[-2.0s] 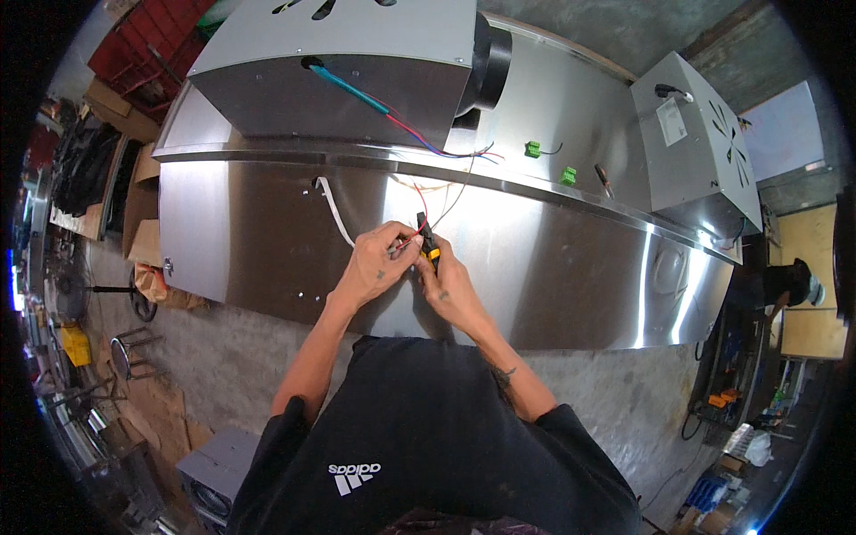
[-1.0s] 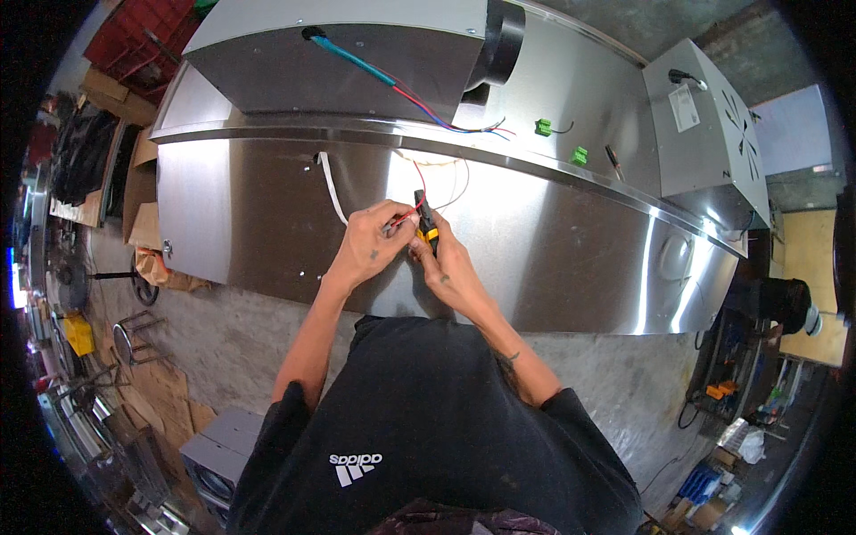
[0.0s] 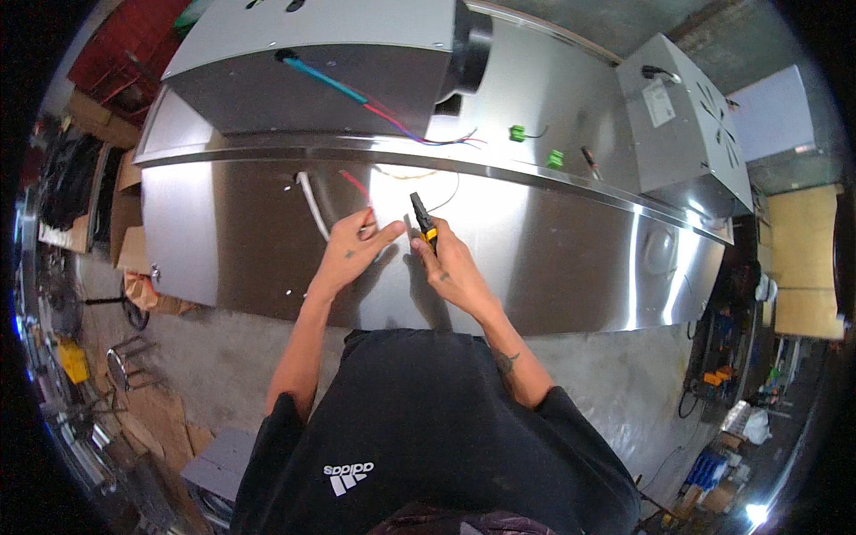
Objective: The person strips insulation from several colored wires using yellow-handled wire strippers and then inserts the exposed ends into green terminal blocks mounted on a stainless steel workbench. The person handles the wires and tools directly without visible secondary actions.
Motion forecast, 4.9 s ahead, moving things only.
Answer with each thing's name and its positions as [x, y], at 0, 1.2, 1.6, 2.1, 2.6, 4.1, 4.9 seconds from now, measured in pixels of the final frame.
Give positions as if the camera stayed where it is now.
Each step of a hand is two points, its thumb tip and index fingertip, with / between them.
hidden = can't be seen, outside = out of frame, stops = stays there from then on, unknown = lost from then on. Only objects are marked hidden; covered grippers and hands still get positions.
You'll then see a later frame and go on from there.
yellow and black pliers: [427, 227] [446, 197] [450, 203] [426, 274] [428, 244] [418, 230] [419, 231]
brown wire piece: [455, 191] [580, 127] stops
red wire piece: [357, 185] [419, 189] [429, 191] [418, 186] [421, 180] [431, 189] [421, 206]
left hand: [401, 226]/[367, 239] [393, 231]/[388, 224] [392, 224]/[388, 214] [392, 209]/[389, 203] [393, 207]/[388, 201] [399, 223]/[394, 211] [398, 222]/[396, 212]
right hand: [418, 243]/[426, 227] [416, 208]/[428, 189] [420, 209]/[436, 190] [423, 273]/[413, 272] [420, 253]/[416, 258] [410, 244]/[418, 257] [410, 241]/[416, 259]

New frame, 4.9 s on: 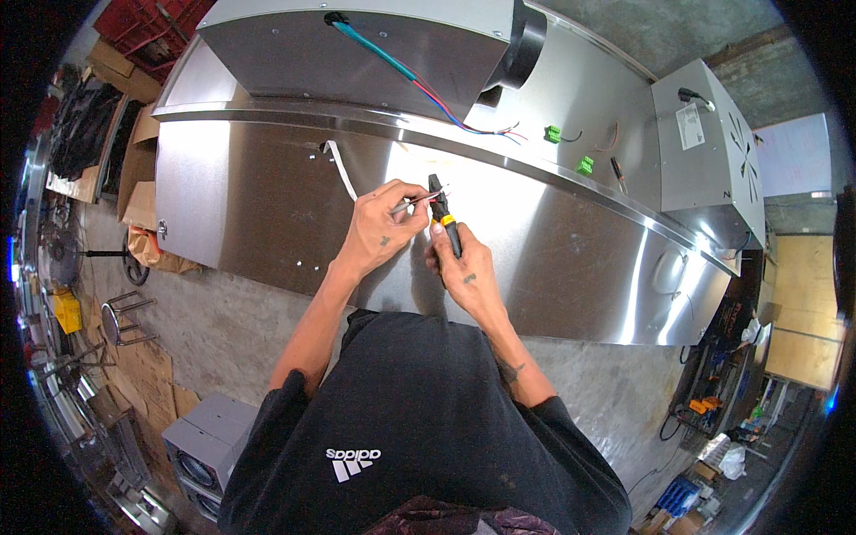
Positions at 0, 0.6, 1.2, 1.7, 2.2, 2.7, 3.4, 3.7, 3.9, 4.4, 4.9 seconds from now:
red wire piece: [449, 193] [451, 193] [452, 191] [453, 185] [449, 187] [447, 183] [452, 186] [455, 187] [456, 189] [452, 195] [470, 195]
left hand: [424, 206]/[423, 195] [429, 206]/[425, 193] [431, 204]/[425, 195] [428, 199]/[419, 191] [427, 197]/[418, 192] [423, 198]/[415, 194] [426, 201]/[419, 188] [427, 200]/[420, 189] [426, 199]/[421, 190] [427, 206]/[410, 211] [430, 204]/[389, 215]
right hand: [434, 227]/[436, 246] [434, 227]/[440, 247] [433, 222]/[437, 243] [432, 220]/[441, 236] [433, 218]/[434, 239] [429, 219]/[438, 233] [432, 216]/[429, 238] [431, 216]/[430, 238] [431, 218]/[440, 235] [429, 223]/[433, 240] [444, 230]/[458, 241]

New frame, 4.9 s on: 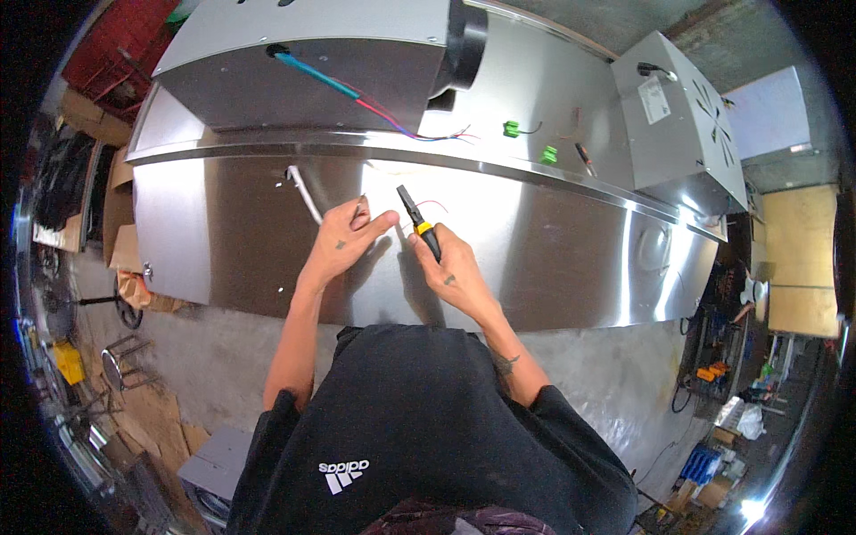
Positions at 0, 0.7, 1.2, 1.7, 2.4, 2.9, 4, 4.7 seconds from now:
yellow and black pliers: [421, 225] [530, 162] [530, 166] [427, 173] [444, 181] [445, 179] [445, 175] [434, 168]
white multi-core cable: [318, 219] [308, 210] [316, 211] [314, 210] [337, 225] [338, 223] [320, 206] [317, 199]
red wire piece: [435, 202] [544, 131] [535, 138] [526, 146] stops
left hand: [396, 215]/[358, 231] [364, 207]/[356, 196] [382, 205]/[378, 196] [379, 203]/[376, 200] outside outside [391, 203]/[386, 186] [387, 192]/[386, 187]
right hand: [414, 240]/[430, 248] [534, 153]/[529, 175] [523, 171]/[510, 172] [398, 194]/[405, 192] [416, 194]/[426, 204] [413, 197]/[432, 208] [416, 192]/[429, 201] [403, 185]/[417, 193]

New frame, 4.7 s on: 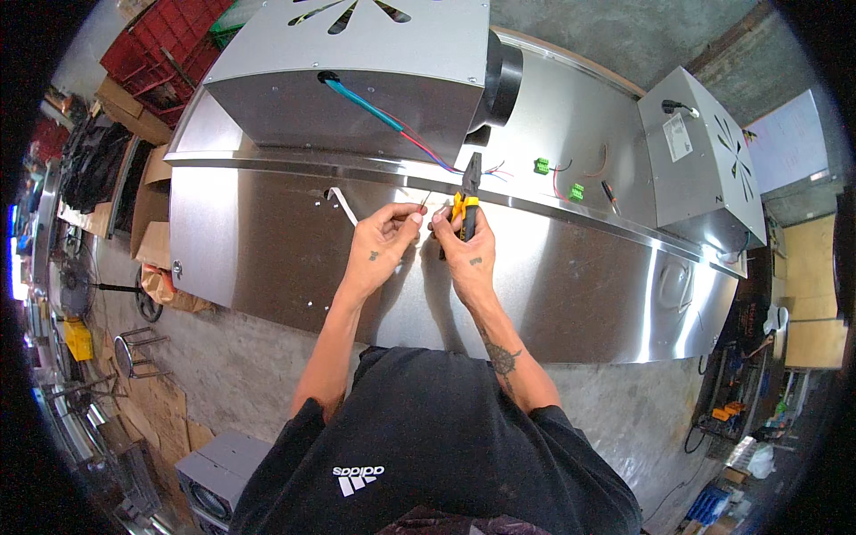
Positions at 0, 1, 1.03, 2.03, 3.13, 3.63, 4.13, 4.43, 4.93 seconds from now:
yellow and black pliers: [467, 201] [476, 206] [474, 205] [457, 233] [439, 246] stops
right hand: [436, 214]/[449, 224] [443, 222]/[457, 236] [442, 221]/[455, 234] [450, 237]/[438, 249] [431, 258]/[435, 270] [430, 257]/[440, 275] [430, 255]/[438, 271] stops

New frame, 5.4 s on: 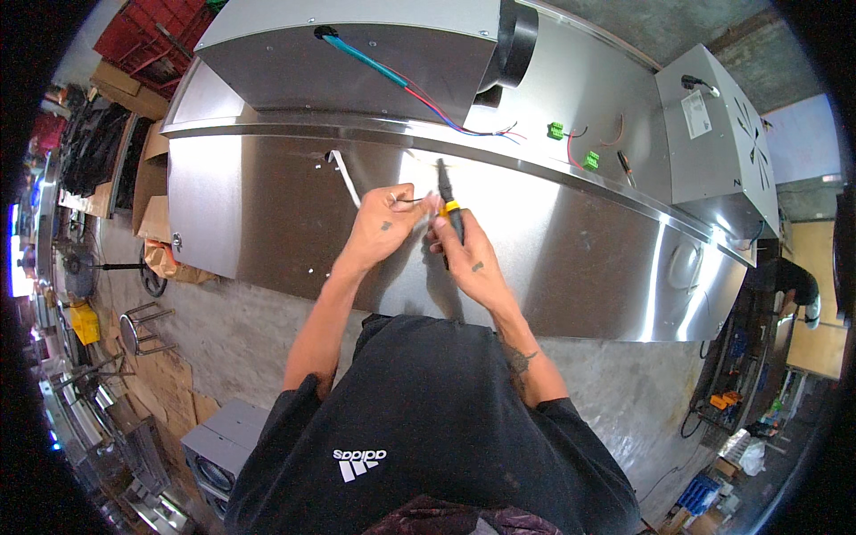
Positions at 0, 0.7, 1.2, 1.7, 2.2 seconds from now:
yellow and black pliers: [451, 206] [455, 175] [470, 171] [471, 172] [479, 168]
left hand: [440, 203]/[408, 216] [428, 205]/[409, 203] [416, 192]/[424, 185] [417, 189]/[418, 182] [423, 200]/[422, 191]
right hand: [440, 220]/[444, 229] [431, 203]/[445, 207] [444, 194]/[453, 197] [440, 197]/[448, 194] [447, 185]/[462, 194]

